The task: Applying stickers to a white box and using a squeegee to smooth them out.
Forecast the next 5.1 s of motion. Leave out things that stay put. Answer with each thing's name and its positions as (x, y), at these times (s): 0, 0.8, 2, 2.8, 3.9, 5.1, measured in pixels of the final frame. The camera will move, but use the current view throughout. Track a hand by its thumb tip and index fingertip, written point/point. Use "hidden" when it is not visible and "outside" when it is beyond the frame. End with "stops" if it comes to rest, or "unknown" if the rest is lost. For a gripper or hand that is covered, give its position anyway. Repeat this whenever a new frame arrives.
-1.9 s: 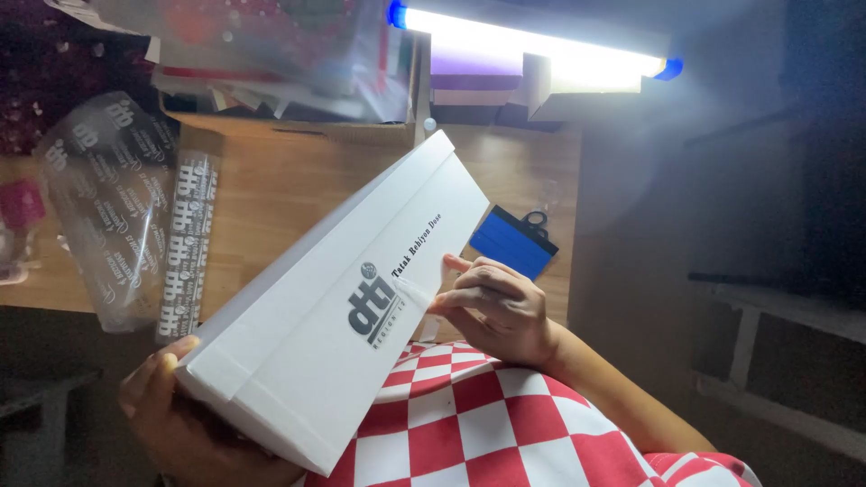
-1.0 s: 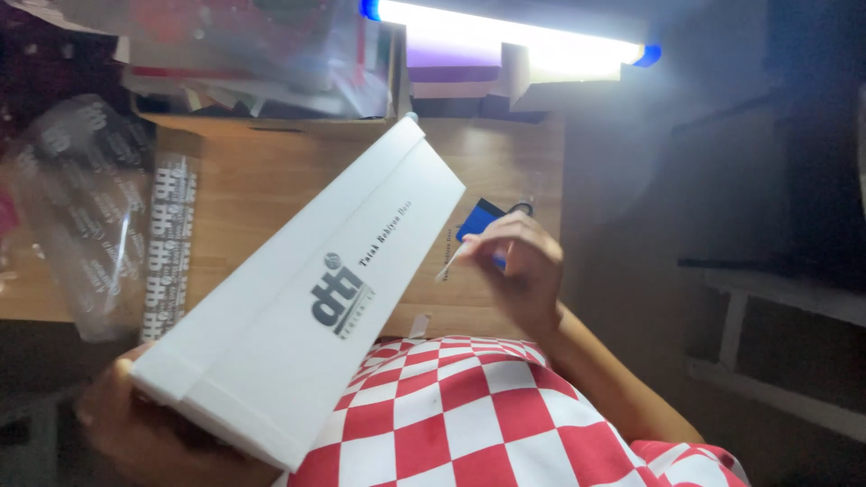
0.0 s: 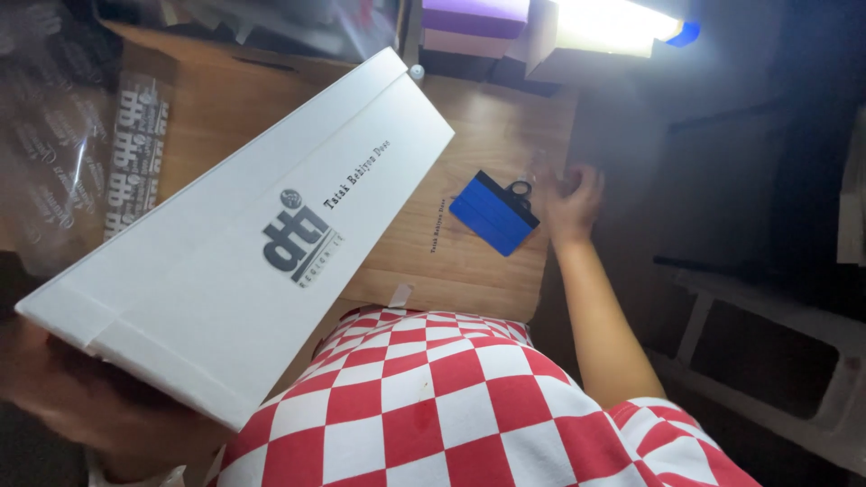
white box with logo: (244, 257) (287, 268) (302, 267) (308, 261) (234, 272) (242, 281)
blue squeegee: (494, 212) (509, 179) (450, 204) (462, 200) (439, 205) (425, 218)
left hand: (223, 432)/(92, 431) (276, 393)/(72, 312) (273, 391)/(123, 289) (281, 387)/(106, 297) (125, 391)/(39, 199) (105, 210)/(100, 216)
right hand: (534, 175)/(570, 165) (512, 167)/(519, 131) (451, 191)/(478, 131) (454, 190)/(481, 144) (422, 226)/(430, 169) (402, 250)/(406, 187)

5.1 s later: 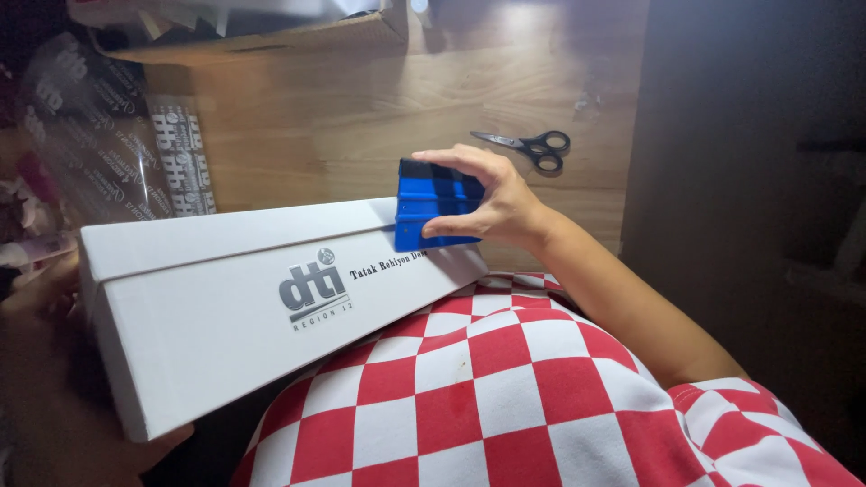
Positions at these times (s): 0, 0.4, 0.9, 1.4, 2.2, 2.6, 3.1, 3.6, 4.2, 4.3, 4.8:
white box with logo: (271, 300) (272, 301) (280, 302) (258, 287) (269, 273) (262, 272) (270, 255) (263, 259) (259, 279) (267, 273) (259, 280)
blue squeegee: (438, 204) (440, 211) (443, 217) (481, 170) (441, 165) (430, 171) (484, 95) (512, 97) (526, 99) stops
left hand: (122, 269)/(121, 274) (127, 278)/(87, 278) (100, 249)/(90, 282) (83, 367)/(132, 390) (331, 415)/(144, 378) (329, 406)/(142, 376) (336, 387)/(194, 338) (338, 381)/(216, 330) (348, 381)/(232, 341) (350, 377)/(251, 341) (348, 392)/(253, 339)
right hand: (428, 236)/(419, 162) (430, 239)/(419, 164) (434, 248)/(420, 172) (472, 176)/(477, 119) (428, 173)/(451, 85) (418, 182)/(438, 90) (472, 94)/(510, 34) (506, 95)/(508, 74) (361, 214)/(361, 211) (360, 216)/(362, 214) (370, 210)/(362, 217)

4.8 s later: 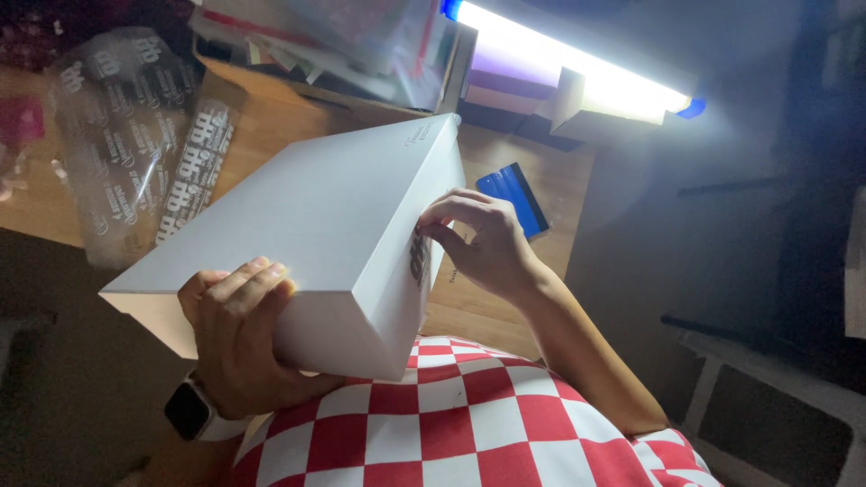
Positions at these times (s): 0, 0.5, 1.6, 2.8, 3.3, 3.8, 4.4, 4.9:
left hand: (353, 368)/(289, 298) (360, 371)/(293, 292) (272, 275)/(275, 256) (247, 326)/(246, 302) (322, 342)/(254, 278) (332, 379)/(210, 276) (332, 359)/(234, 276) (333, 357)/(234, 278)
right hand: (424, 225)/(419, 227) (422, 226)/(423, 227) outside outside (607, 45)/(634, 6) (404, 212)/(400, 201) (404, 215)/(406, 217) (414, 213)/(419, 215)

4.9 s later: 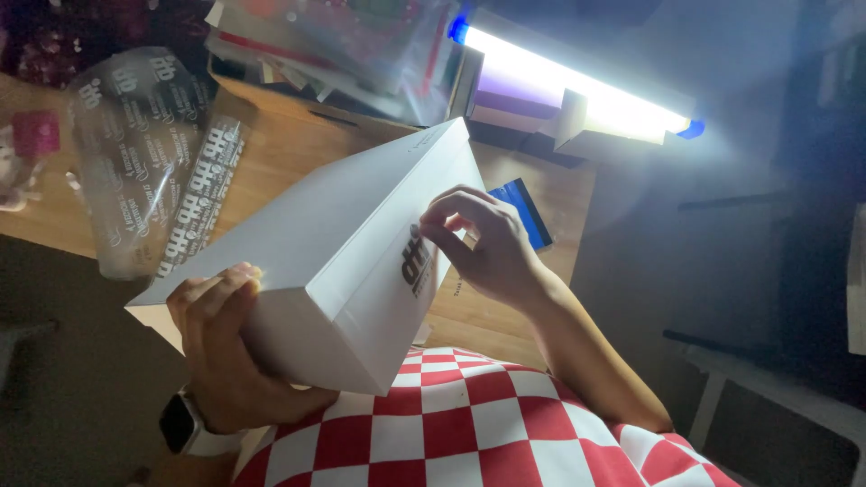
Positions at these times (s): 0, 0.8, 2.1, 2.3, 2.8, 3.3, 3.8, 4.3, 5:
left hand: (341, 367)/(247, 288) (343, 367)/(258, 288) (343, 373)/(278, 300) (344, 373)/(276, 291) (339, 375)/(269, 286) (346, 371)/(266, 283) (351, 378)/(272, 285) (347, 367)/(263, 284) (344, 376)/(275, 287)

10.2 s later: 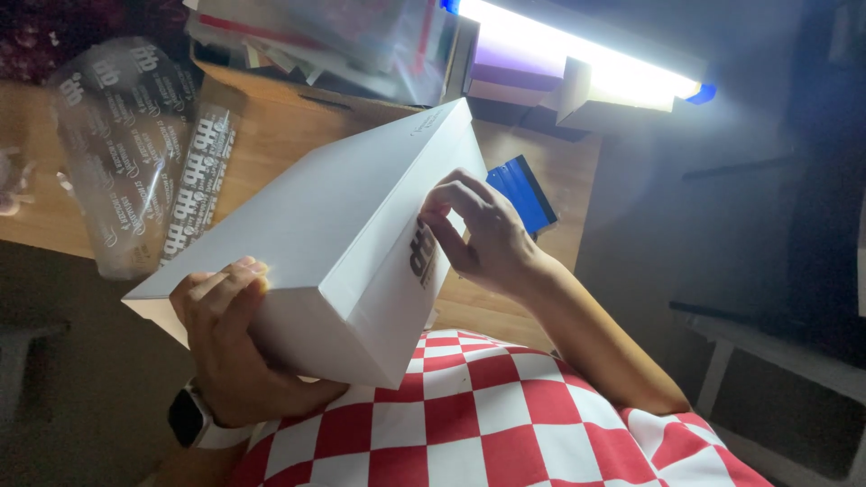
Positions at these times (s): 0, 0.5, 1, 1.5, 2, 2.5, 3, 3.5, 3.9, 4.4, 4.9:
white box with logo: (332, 248) (333, 248) (336, 249) (334, 243) (332, 243) (344, 239) (354, 235) stops
right hand: (428, 213)/(428, 214) (431, 219)/(434, 218) (433, 229)/(436, 232) (429, 224)/(430, 210) (428, 228)/(428, 224) (432, 230)/(432, 227) (441, 230)/(440, 231) (438, 231)/(437, 233) (427, 214)/(427, 215) stops

